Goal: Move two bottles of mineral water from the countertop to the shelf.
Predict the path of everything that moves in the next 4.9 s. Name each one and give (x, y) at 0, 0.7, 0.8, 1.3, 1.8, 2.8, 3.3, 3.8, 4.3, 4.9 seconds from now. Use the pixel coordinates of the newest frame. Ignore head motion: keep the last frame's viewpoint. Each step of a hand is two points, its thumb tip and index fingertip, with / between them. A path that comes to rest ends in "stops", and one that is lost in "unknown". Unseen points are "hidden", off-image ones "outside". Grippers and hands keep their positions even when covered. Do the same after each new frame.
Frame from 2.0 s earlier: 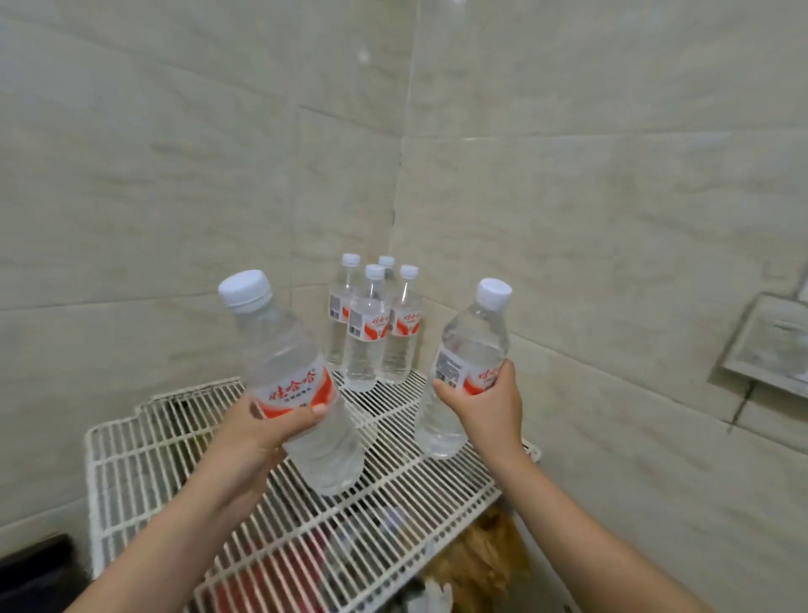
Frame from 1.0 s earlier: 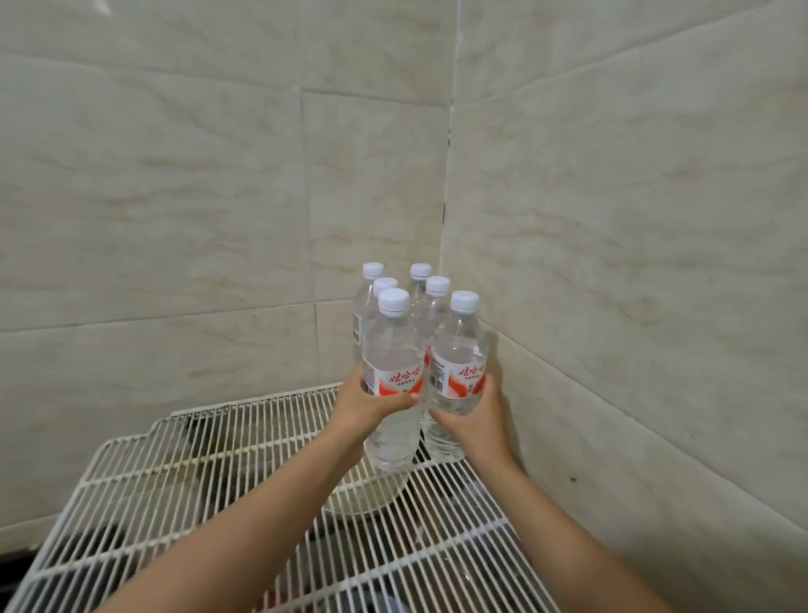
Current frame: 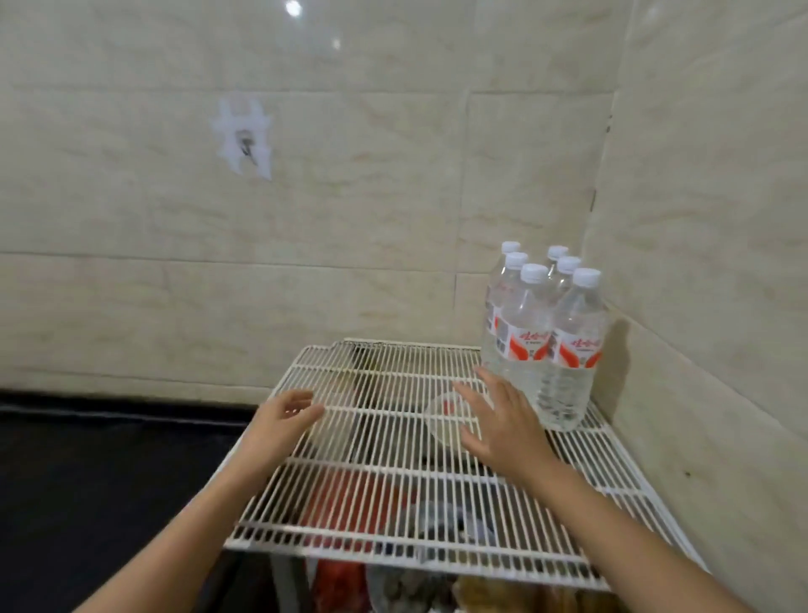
right hand: (457, 423)/(457, 380) outside outside outside outside outside outside outside outside outside

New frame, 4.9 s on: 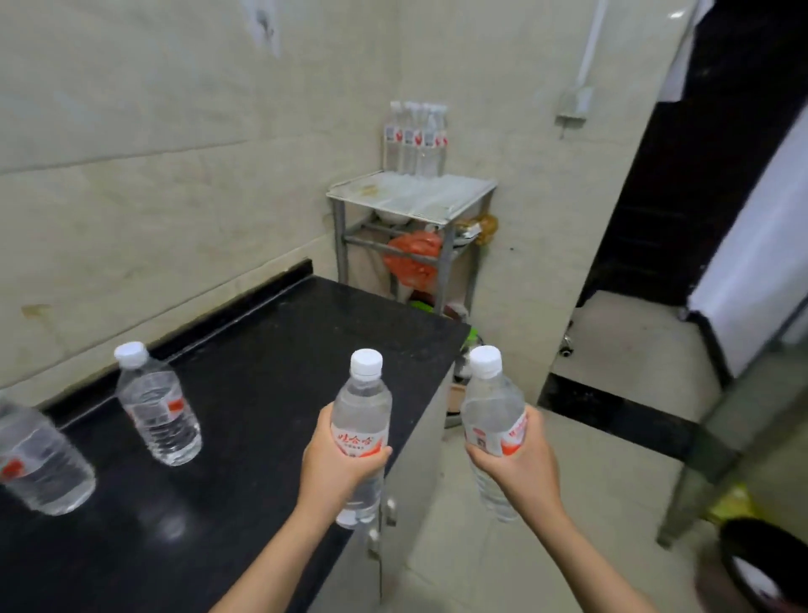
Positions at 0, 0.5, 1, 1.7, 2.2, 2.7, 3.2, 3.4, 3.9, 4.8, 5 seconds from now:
water bottle with red-and-white label: (360, 437) (466, 303) (493, 248) (523, 167) (483, 136) (463, 138) (459, 138) (462, 138) (465, 139) hidden hidden
water bottle with red-and-white label: (495, 432) (574, 304) (558, 249) (567, 206) (511, 141) (462, 142) (458, 144) (461, 143) (475, 132) hidden hidden
left hand: (391, 450)/(355, 406) (493, 309)/(460, 284) (514, 254)/(489, 237) (537, 174)/(509, 166) (493, 142)/(459, 138) (466, 146)/(443, 139) (458, 141)/(438, 140) (460, 143)/(439, 139) (453, 164)/(433, 159) (572, 338)/(582, 358) (632, 403)/(654, 438)
right hand: (463, 447)/(498, 413) (546, 318)/(581, 287) (540, 258)/(560, 239) (554, 214)/(567, 203) (499, 148)/(510, 138) (452, 140)/(461, 138) (454, 164)/(456, 145) (455, 160)/(456, 144) (468, 155)/(468, 135) (510, 301)/(493, 291) (537, 349)/(518, 343)

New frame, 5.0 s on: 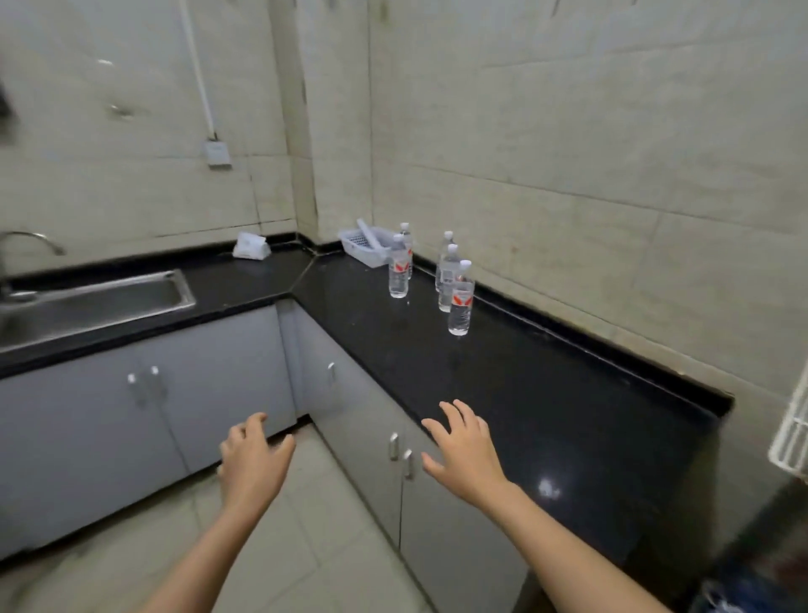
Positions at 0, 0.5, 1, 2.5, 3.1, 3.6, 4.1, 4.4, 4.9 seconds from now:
water bottle with red-and-white label: (405, 249) (405, 249) (405, 249) (405, 249) (403, 248) (387, 257) (363, 269) (355, 290) (396, 372)
water bottle with red-and-white label: (399, 267) (399, 267) (399, 267) (398, 264) (390, 268) (374, 264) (358, 289) (334, 317) (324, 421)
left hand: (287, 437)/(259, 419) (259, 389)/(237, 375) (255, 307)/(239, 299) (357, 272)/(358, 266) (400, 258)/(403, 246) (385, 265)/(393, 260) (351, 277)/(370, 273) (337, 295)/(367, 298) (369, 372)/(414, 388)
right hand: (424, 492)/(431, 455) (367, 383)/(374, 358) (345, 307)/(354, 293) (387, 273)/(407, 266) (383, 273)/(400, 270) (367, 268)/(380, 268) (356, 287)/(369, 296) (340, 315)/(345, 322) (339, 411)/(335, 436)

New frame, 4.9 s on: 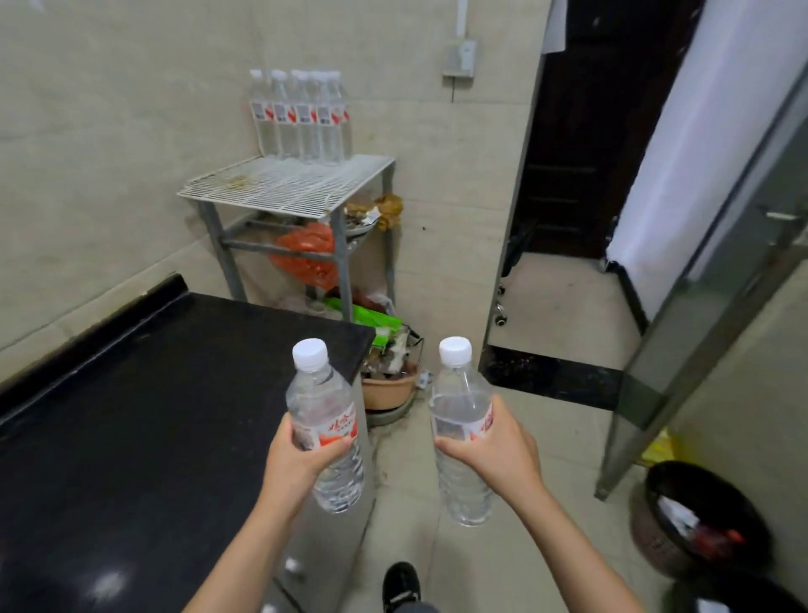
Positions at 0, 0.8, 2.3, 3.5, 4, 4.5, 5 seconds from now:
water bottle with red-and-white label: (324, 426) (425, 238) (261, 90) (234, 115) (238, 114) stops
water bottle with red-and-white label: (462, 430) (504, 250) (288, 117) (247, 120) (247, 120) (247, 120) hidden
left hand: (353, 445)/(328, 409) (441, 253)/(421, 243) (279, 114)/(240, 112) (244, 125)/(223, 120) (251, 134)/(217, 128) (238, 142)/(211, 138) (332, 243)/(316, 257)
right hand: (434, 438)/(464, 409) (488, 262)/(504, 250) (278, 118)/(283, 106) (269, 136)/(269, 119) (284, 154)/(279, 145) (280, 163)/(270, 163) (339, 156)/(318, 172)

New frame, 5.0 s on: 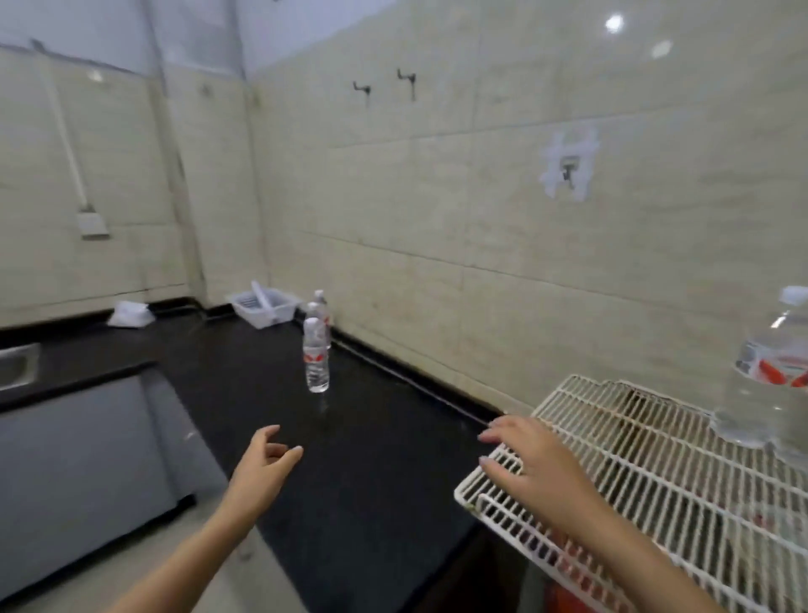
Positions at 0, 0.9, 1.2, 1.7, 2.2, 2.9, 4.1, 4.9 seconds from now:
water bottle with red-and-white label: (322, 316) (322, 316) (322, 316) (322, 316) (322, 316) (322, 316) (323, 316) (265, 328)
water bottle with red-and-white label: (312, 326) (312, 326) (312, 326) (312, 326) (312, 326) (312, 326) (321, 334) (265, 345)
left hand: (298, 448)/(281, 426) outside outside outside (54, 371)/(59, 368) (186, 357)/(193, 357) (315, 323)/(329, 310) (254, 331)/(274, 328)
right hand: (477, 455)/(473, 443) (130, 520)/(146, 501) (100, 504)/(121, 493) (125, 404)/(138, 400) (150, 369)/(163, 367) (211, 379)/(222, 380) (317, 331)/(330, 337) (259, 341)/(278, 349)

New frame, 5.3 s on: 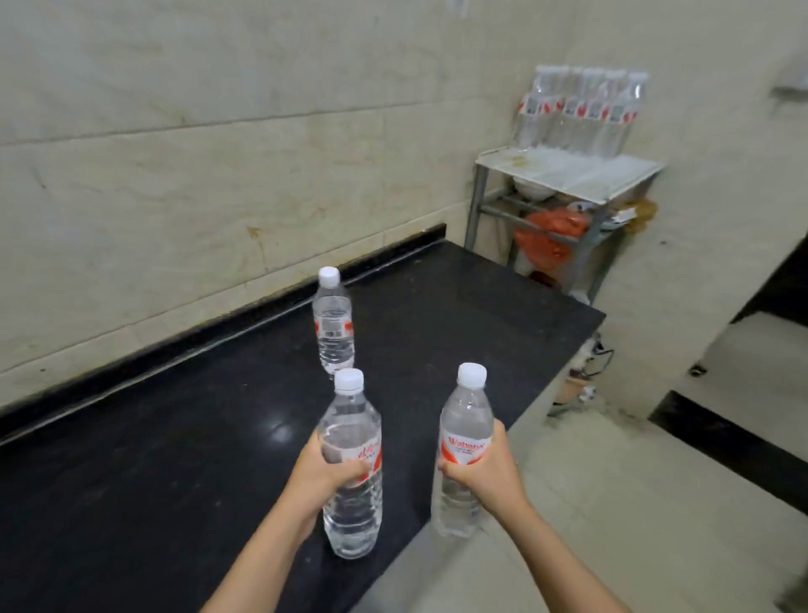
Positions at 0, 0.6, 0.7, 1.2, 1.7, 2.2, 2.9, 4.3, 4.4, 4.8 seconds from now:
water bottle with red-and-white label: (351, 464) (714, 420) (742, 403) (777, 288) (756, 223) (705, 162) (590, 107) (549, 113) stops
water bottle with red-and-white label: (462, 450) outside outside outside outside (749, 181) (620, 122) (558, 112) stops
left hand: (371, 473)/(360, 429) (753, 447)/(710, 391) (779, 430)/(737, 375) outside/(774, 272) (784, 230)/(737, 208) (713, 172)/(693, 154) (611, 111)/(574, 106) (558, 115)/(543, 105) (559, 114)/(541, 104) (554, 122)/(542, 105)
right hand: (433, 466)/(462, 426) outside outside outside outside (760, 184)/(737, 167) (618, 129)/(617, 110) (565, 133)/(568, 116) (567, 137)/(567, 122) (562, 139)/(557, 129)

